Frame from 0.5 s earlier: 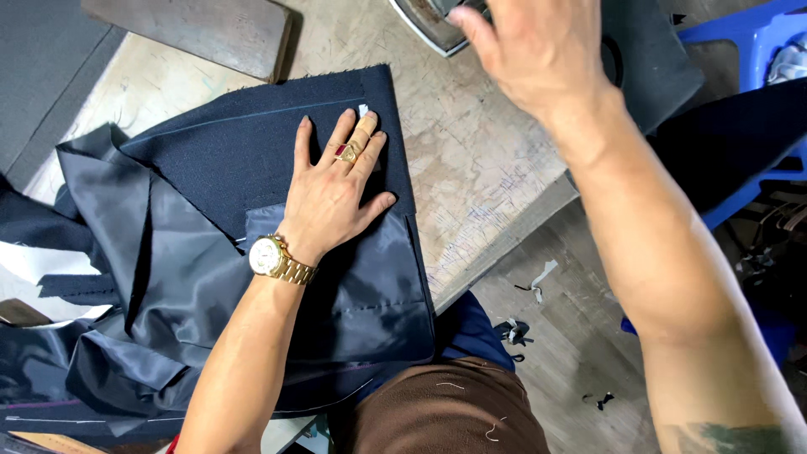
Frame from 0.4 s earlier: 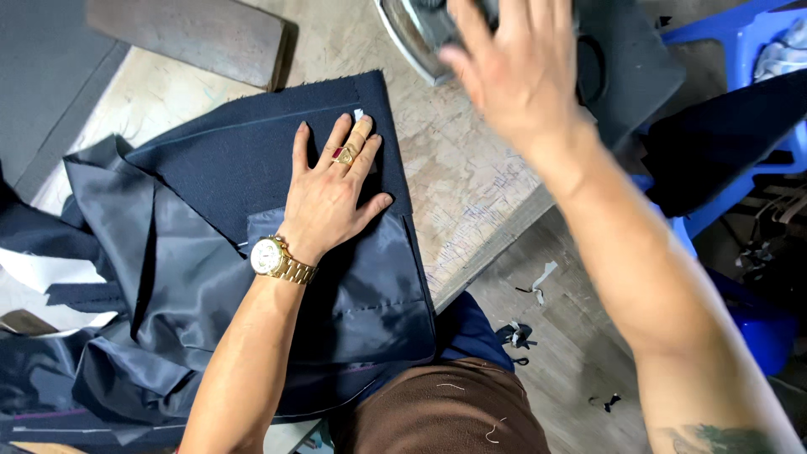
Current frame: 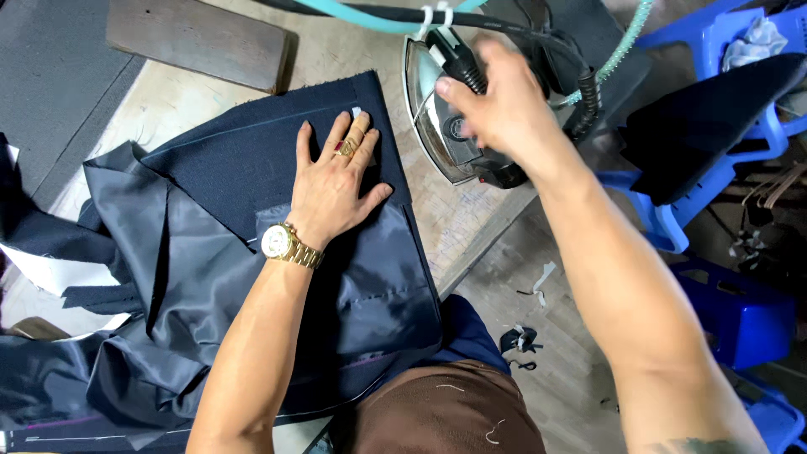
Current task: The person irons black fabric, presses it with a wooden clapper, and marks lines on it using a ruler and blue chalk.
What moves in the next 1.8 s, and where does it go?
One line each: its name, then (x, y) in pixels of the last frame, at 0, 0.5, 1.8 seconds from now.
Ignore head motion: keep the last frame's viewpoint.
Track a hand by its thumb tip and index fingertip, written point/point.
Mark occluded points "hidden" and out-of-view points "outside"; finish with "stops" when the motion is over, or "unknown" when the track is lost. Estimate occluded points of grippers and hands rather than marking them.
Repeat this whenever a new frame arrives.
steam iron with black handle: (456, 111) (448, 224) (408, 156)
wooden clapper block: (199, 40) (199, 40) (243, 90)
left hand: (390, 188)/(376, 132) (372, 170)/(377, 134) (290, 119)/(215, 102)
right hand: (443, 90)/(466, 46) (431, 224)/(448, 202) (387, 117)/(418, 118)

